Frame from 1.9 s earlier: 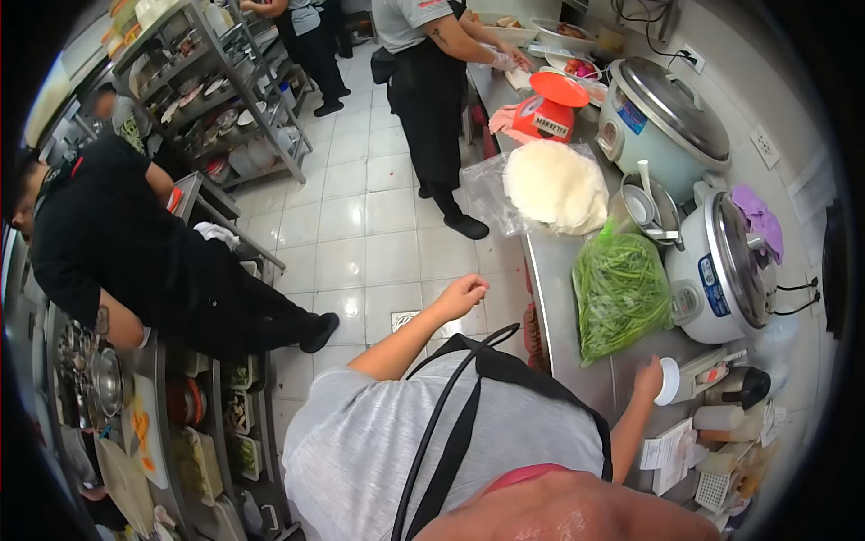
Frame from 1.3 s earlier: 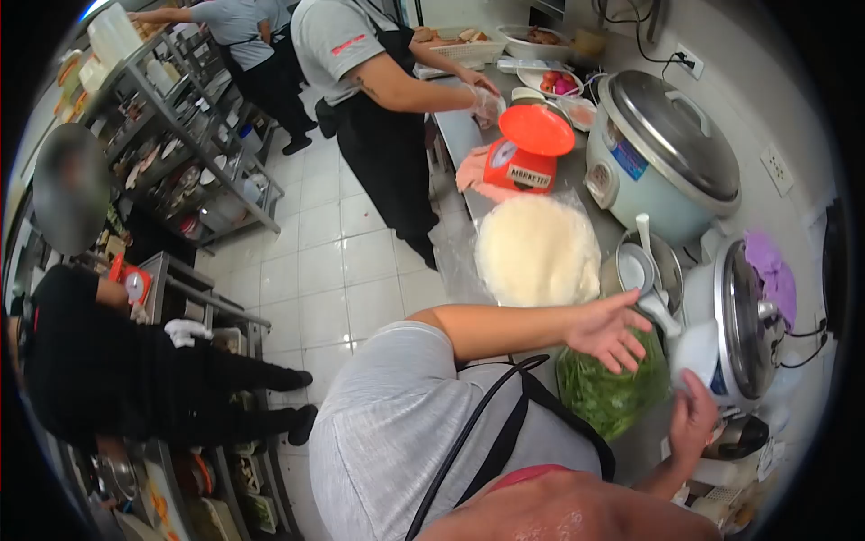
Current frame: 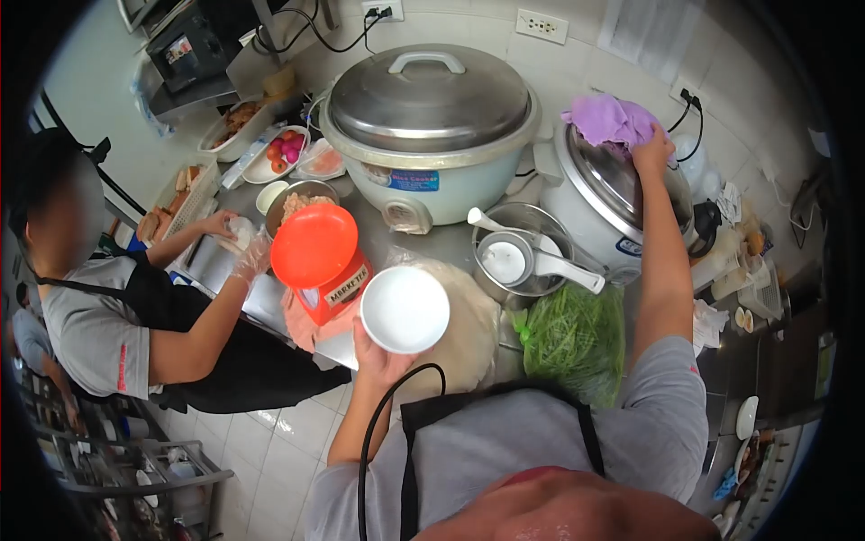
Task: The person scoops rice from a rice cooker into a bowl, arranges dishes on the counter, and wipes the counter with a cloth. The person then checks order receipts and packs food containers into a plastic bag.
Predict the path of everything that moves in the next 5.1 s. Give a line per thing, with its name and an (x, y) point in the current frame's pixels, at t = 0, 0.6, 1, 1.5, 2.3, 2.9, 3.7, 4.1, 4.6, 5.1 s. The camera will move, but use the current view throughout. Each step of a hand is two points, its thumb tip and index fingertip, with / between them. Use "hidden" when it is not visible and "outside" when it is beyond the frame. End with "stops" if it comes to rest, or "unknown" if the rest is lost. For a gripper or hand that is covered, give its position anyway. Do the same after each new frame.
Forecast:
small white bowl: (406, 310) (350, 322) (338, 327) (378, 320) (385, 341) (526, 173) (600, 129) (600, 129) (596, 129) (616, 149)
steel rice cooker lid: (624, 176) (456, 86) (453, 95) (458, 84) stops
purple cloth: (611, 122) (437, 37) (392, 67) (425, 40) stops
white rice paddle: (511, 230) (511, 230) (511, 230) (480, 218) (523, 222) (598, 129) (623, 148) (612, 199) (654, 198) (644, 149)
left hand: (349, 318)/(399, 287) (301, 337)/(335, 306) (292, 342)/(322, 311) (329, 324)/(370, 294) (334, 357)/(382, 315) (479, 170)/(517, 155) (603, 133)/(576, 113) (604, 134)/(575, 114) (596, 126)/(572, 115) (611, 135)/(603, 135)
right hand: (640, 140)/(655, 121) (474, 46)/(478, 23) (474, 53)/(481, 20) (484, 242)/(483, 216) (537, 211)/(537, 208) (630, 153)/(623, 128) (643, 163)/(634, 154) (639, 212)/(623, 198) (664, 201)/(654, 192) (662, 168)/(658, 154)

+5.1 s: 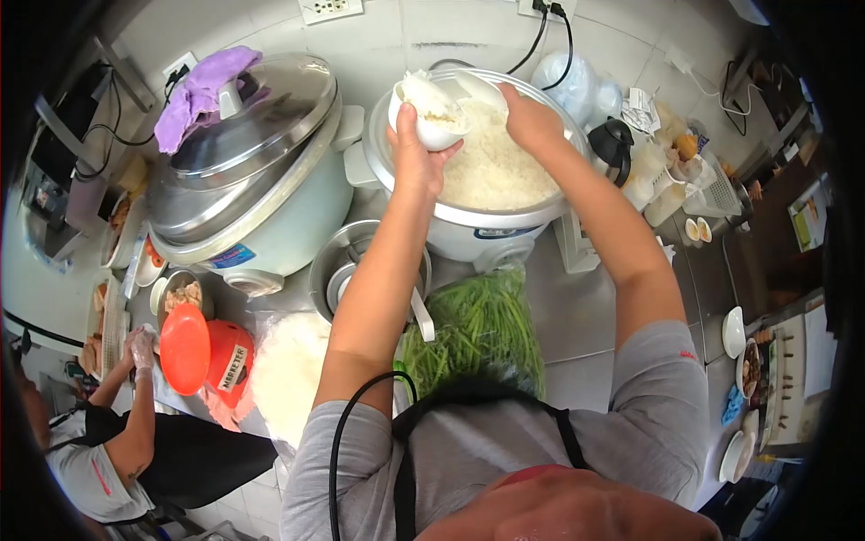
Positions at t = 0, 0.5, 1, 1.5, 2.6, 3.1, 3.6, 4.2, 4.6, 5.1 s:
small white bowl: (430, 116) (439, 119) (447, 121) (440, 117) (457, 120) (446, 119) (378, 462) outside outside (424, 515)
white rice paddle: (487, 93) (491, 147) (474, 187) (514, 101) (485, 55) (513, 69) (484, 79) (447, 93) (422, 105) (372, 426)
left hand: (407, 106)/(413, 104) (412, 104)/(421, 103) (419, 98)/(430, 95) (411, 102)/(424, 100) (418, 103)/(452, 102) (407, 110)/(447, 100) (342, 489)/(349, 401) outside outside outside/(388, 486)
right hand: (515, 110)/(507, 93) (516, 170)/(504, 158) (542, 188)/(520, 183) (549, 123)/(530, 107) (538, 95)/(515, 61) (561, 117)/(547, 82) (505, 161)/(484, 153) (489, 180)/(465, 162) (501, 148)/(466, 126) (486, 465)/(444, 483)

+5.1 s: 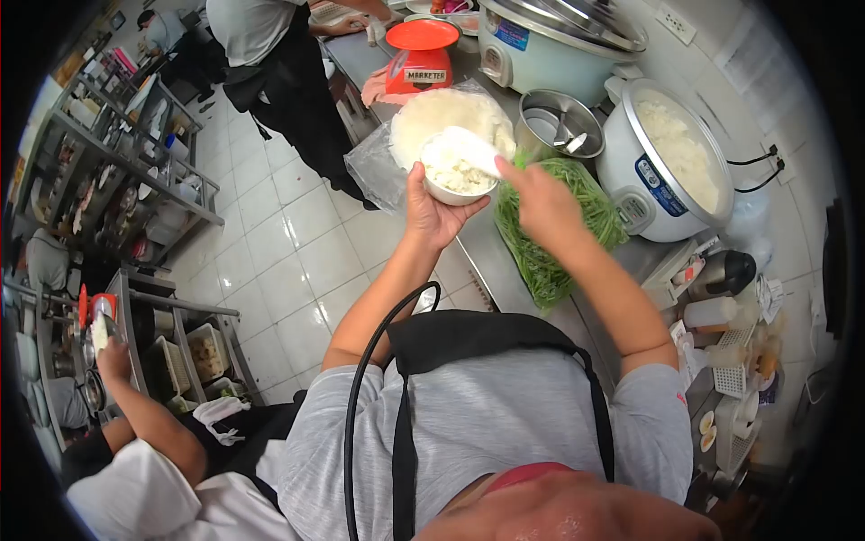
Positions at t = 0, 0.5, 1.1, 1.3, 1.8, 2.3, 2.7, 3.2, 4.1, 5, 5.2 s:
small white bowl: (458, 170) (456, 171) (417, 190) (437, 208) (675, 351) (663, 481) stops
steel rice cooker lid: (574, 16) (574, 16) (574, 16) (574, 16) (574, 16) (574, 16) (574, 16) (574, 16) (574, 16) (601, 21) (660, 26)
white rice paddle: (476, 153) (467, 166) (580, 131) stops
left hand: (413, 160)/(457, 153) (412, 161)/(454, 153) (364, 183)/(421, 170) (379, 187)/(434, 183) (564, 201)/(586, 223) (615, 214)/(627, 232) (509, 143)/(532, 151) (395, 141)/(426, 151) (572, 37)/(576, 43) outside outside
right hand: (532, 195)/(505, 163) (522, 207)/(494, 177) (477, 144)/(466, 137) (466, 203)/(447, 186) (669, 377)/(676, 359) (659, 482)/(655, 480) (726, 389)/(729, 396) (689, 455)/(690, 460) (689, 450)/(688, 442) (385, 420)/(379, 425) (409, 434)/(404, 441)

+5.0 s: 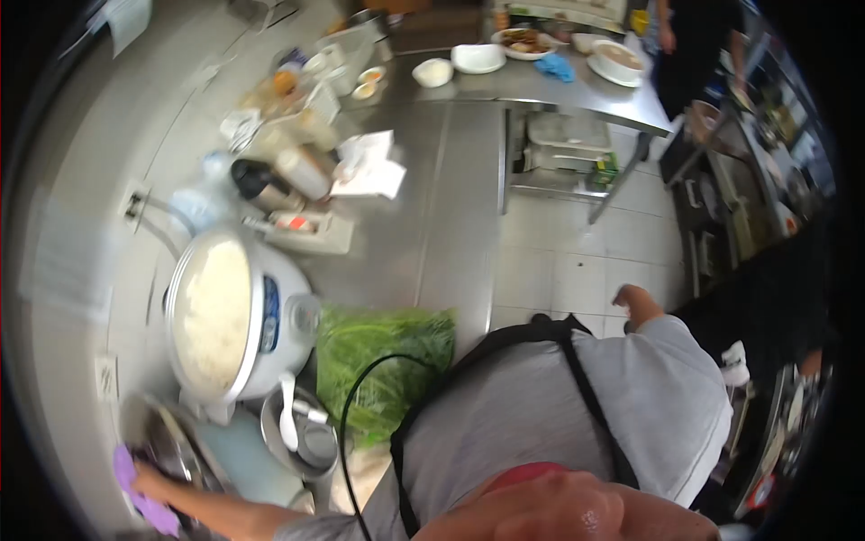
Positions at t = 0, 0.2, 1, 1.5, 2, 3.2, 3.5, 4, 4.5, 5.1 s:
steel rice cooker lid: (169, 453) (133, 413) (221, 294) (233, 279) stops
purple cloth: (143, 492) (98, 454) (167, 331) (178, 297) stops
left hand: (130, 447)/(114, 449) (100, 415)/(96, 438) (166, 294)/(153, 309) (184, 294)/(174, 316) (206, 239)/(180, 272) (528, 196)/(502, 173) (507, 200)/(482, 178) stops
right hand: (613, 304)/(619, 302) (602, 280)/(608, 276) (640, 328)/(642, 328) (706, 271)/(707, 269) (784, 210)/(786, 205) unknown

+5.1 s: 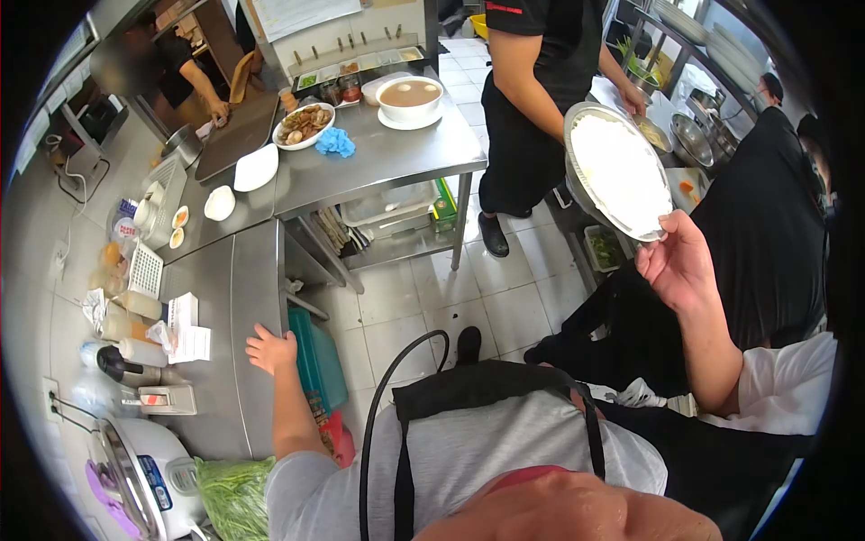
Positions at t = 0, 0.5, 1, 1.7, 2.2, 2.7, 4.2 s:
left hand: (285, 337)/(255, 326) (282, 319)/(249, 312) (280, 292)/(246, 280) (270, 290)/(248, 280) (274, 297)/(253, 283) (277, 295)/(254, 287) (284, 336)/(262, 329)
right hand: (667, 218)/(659, 216) (637, 174)/(638, 180) (476, 304)/(476, 302) (424, 304)/(428, 304) (425, 328)/(429, 329) (509, 383)/(508, 378) (541, 498)/(541, 498)

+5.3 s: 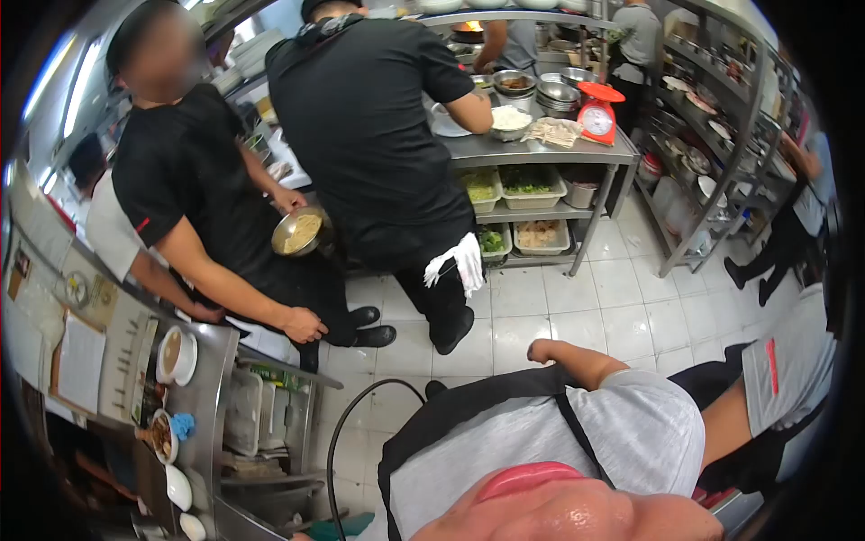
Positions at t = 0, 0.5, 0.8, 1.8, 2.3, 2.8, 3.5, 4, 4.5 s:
left hand: (291, 537)/outside (294, 536)/outside (294, 537)/outside (295, 536)/outside (292, 533)/outside (287, 536)/(278, 539) (283, 525)/(274, 527) (286, 523)/(274, 524) (278, 537)/(272, 538)
right hand: (532, 360)/(529, 359) (370, 315)/(364, 310) (231, 308)/(240, 297) (254, 298)/(234, 275) (186, 355)/(183, 354) (440, 404)/(447, 400) (404, 491)/(399, 491) (349, 442)/(346, 434) (335, 394)/(334, 391)

